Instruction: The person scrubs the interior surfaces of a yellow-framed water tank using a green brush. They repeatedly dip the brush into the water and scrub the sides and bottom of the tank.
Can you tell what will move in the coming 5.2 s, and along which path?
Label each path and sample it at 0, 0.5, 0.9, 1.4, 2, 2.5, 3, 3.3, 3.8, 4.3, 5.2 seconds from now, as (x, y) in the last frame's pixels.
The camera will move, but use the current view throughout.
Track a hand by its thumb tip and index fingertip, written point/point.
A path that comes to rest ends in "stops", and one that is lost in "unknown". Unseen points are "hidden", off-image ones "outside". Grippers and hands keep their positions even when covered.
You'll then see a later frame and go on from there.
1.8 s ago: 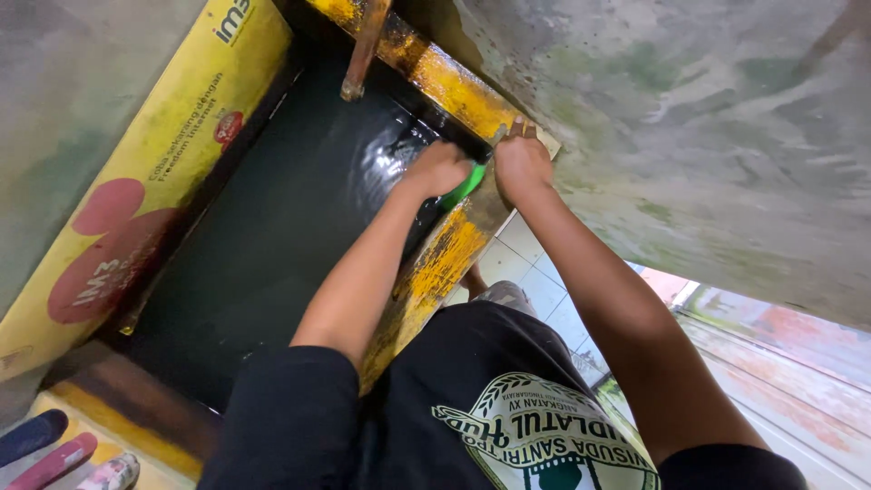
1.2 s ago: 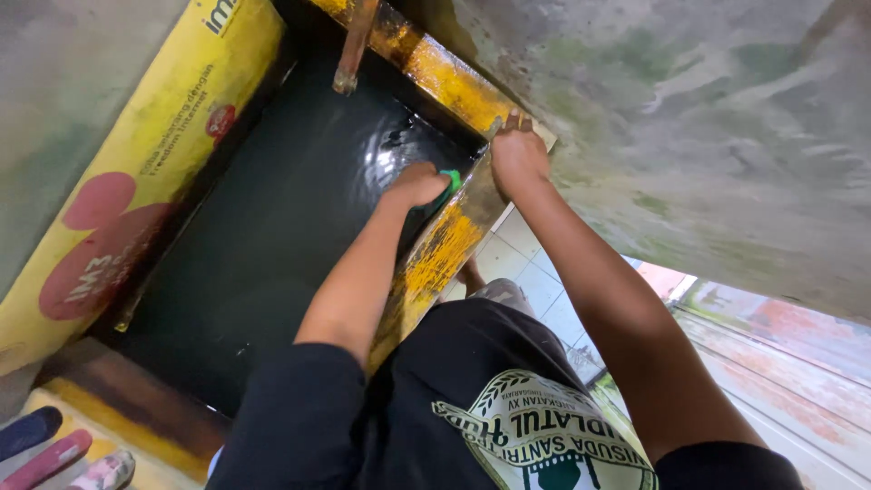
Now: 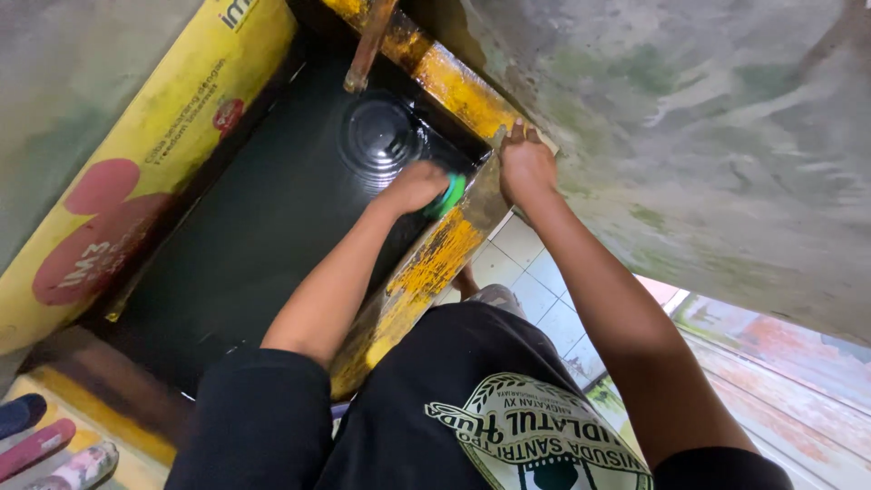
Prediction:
green scrub brush with teal handle: (448, 195) (450, 183) (436, 182) (404, 155) (422, 223) (452, 129) (478, 161) (472, 130) (475, 174) (432, 184) (440, 167)
left hand: (446, 183)/(438, 192) (452, 168)/(442, 169) (429, 176)/(426, 183) (389, 142)/(408, 152) (404, 198)/(406, 216) (408, 197)/(399, 178) (410, 195)/(402, 178) (414, 195)/(406, 178) (431, 195)/(422, 173) (426, 195)/(414, 172) (422, 191)/(407, 164)
right hand: (509, 155)/(511, 137) (478, 172)/(500, 127) (478, 169)/(495, 134) (414, 205)/(412, 159) (421, 248)/(416, 204) (446, 158)/(462, 119) (469, 181)/(489, 143) (459, 157)/(484, 118) (467, 191)/(486, 156) (440, 210)/(444, 175) (440, 192)/(449, 160)

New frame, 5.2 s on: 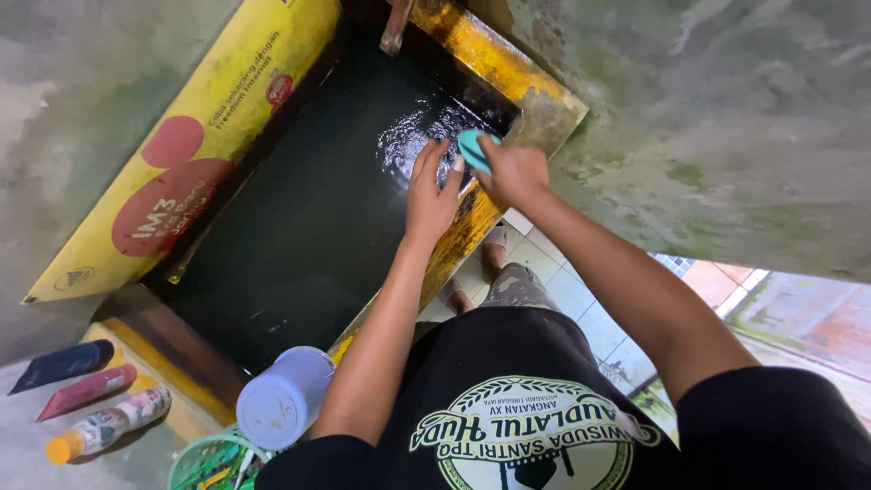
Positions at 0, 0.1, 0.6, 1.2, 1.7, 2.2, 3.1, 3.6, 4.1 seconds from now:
green scrub brush with teal handle: (476, 151) (493, 165) (502, 85) (521, 123) (486, 113) (480, 47) outside outside (497, 21)
left hand: (458, 163)/(446, 141) (459, 162)/(446, 140) (460, 157)/(446, 135) (458, 146)/(444, 123) (441, 144)/(425, 121) (430, 145)/(410, 124) (401, 105)/(381, 84) (398, 94)/(376, 70) (396, 80)/(374, 54)
right hand: (476, 175)/(485, 144) (487, 185)/(499, 152) (491, 105)/(512, 78) (508, 142)/(533, 110) (484, 136)/(502, 103) (470, 71)/(495, 30) (458, 23)/outside (421, 5)/outside (484, 52)/(510, 18)

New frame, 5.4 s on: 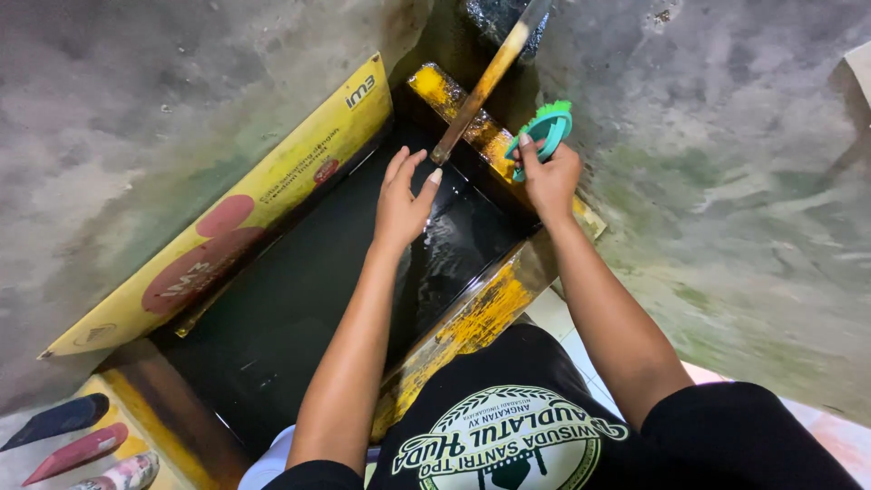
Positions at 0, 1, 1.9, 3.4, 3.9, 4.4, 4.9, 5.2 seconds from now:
green scrub brush with teal handle: (543, 133) (515, 115) (503, 63) (477, 52) (479, 38) (451, 41) (492, 81) (468, 34)
left hand: (437, 174)/(422, 151) (429, 169)/(414, 147) (425, 153)/(408, 134) (429, 108)/(413, 87) (429, 115)/(411, 95) (417, 117)/(401, 100) stops
right hand: (522, 136)/(522, 153) (496, 123)/(513, 136) (473, 63)/(475, 87) (460, 59)/(471, 76) (455, 56)/(455, 61) (432, 62)/(440, 64) (466, 102)/(474, 99) (441, 57)/(451, 65)

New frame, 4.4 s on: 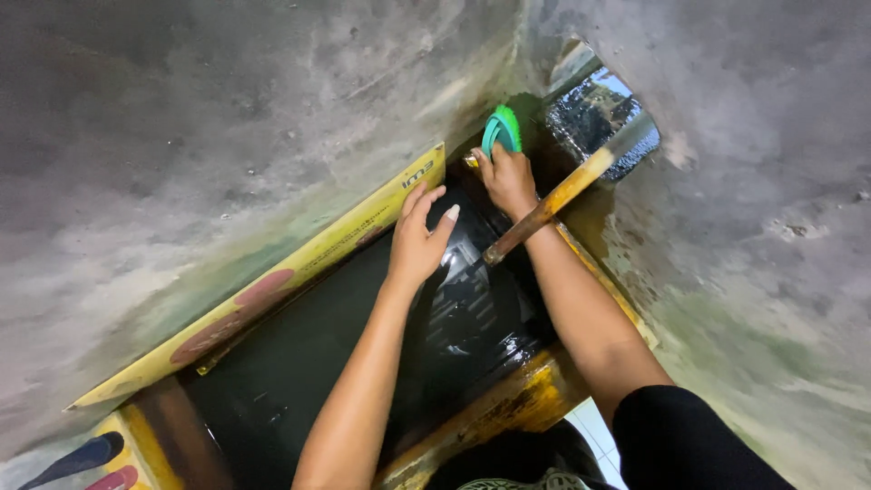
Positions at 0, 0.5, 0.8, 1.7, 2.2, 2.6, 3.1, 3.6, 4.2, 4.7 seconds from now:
green scrub brush with teal handle: (501, 133) (533, 180) (520, 136) (528, 154) (504, 205) (540, 296) (488, 379) (461, 397) (424, 400) (421, 386)
left hand: (453, 213)/(440, 189) (461, 215)/(446, 187) (460, 219)/(445, 190) (452, 234)/(438, 207) (420, 284)/(404, 257) (410, 348)/(392, 319) (382, 418)/(361, 389) (357, 468)/(336, 438) (307, 457)/(291, 430) (334, 433)/(321, 400)
right hand: (477, 150)/(485, 151) (503, 195)/(511, 191) (488, 152)/(496, 158) (495, 167)/(503, 173) (490, 222)/(499, 219) (519, 309)/(528, 310) (489, 389)/(498, 374) (463, 417)/(474, 397) (424, 417)/(437, 397) (421, 393)/(438, 377)

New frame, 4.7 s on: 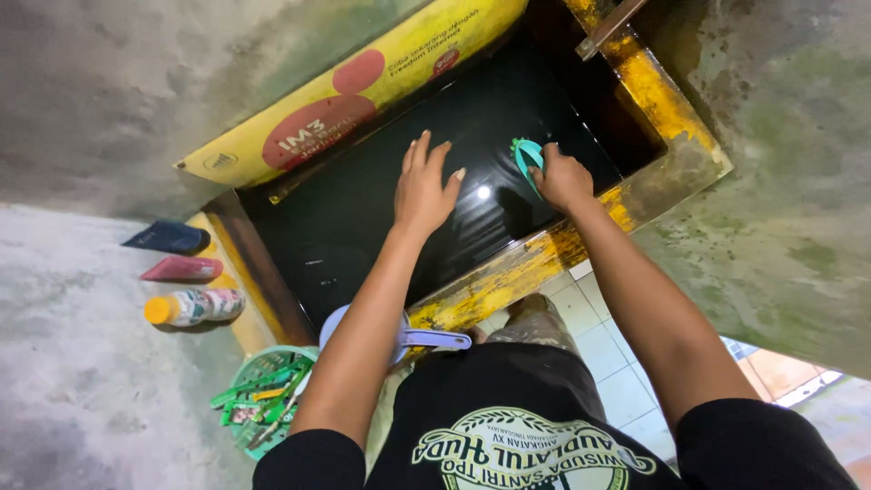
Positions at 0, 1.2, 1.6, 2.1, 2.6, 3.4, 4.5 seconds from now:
green scrub brush with teal handle: (528, 165) (486, 41) (542, 0) (488, 23) (529, 48) (525, 60) (488, 68)
left hand: (459, 173)/(444, 144) (429, 76)/(452, 44) (425, 73)/(449, 35) (425, 74)/(448, 36) (427, 70)/(454, 30) stops
right hand: (529, 168)/(545, 157) (474, 58)/(498, 42) (523, 7)/(547, 1) (469, 38)/(493, 29) (520, 47)/(537, 48) (518, 56)/(533, 57) (489, 59)/(499, 68)

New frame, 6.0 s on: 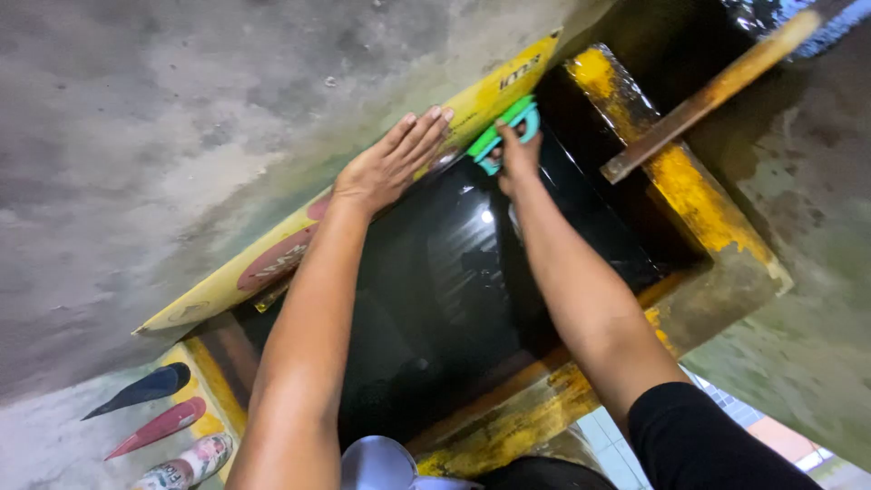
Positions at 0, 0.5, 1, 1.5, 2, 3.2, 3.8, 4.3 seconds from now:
green scrub brush with teal handle: (505, 133) (509, 103) (468, 159) (523, 115) (472, 152) (513, 124) (551, 68) (538, 89)
right hand: (498, 120)/(509, 119) (502, 108)/(528, 98) (468, 152)/(479, 157) (517, 112)/(533, 109) (468, 150)/(485, 146) (506, 123)/(522, 120) (540, 70)/(569, 61) (538, 80)/(555, 71)

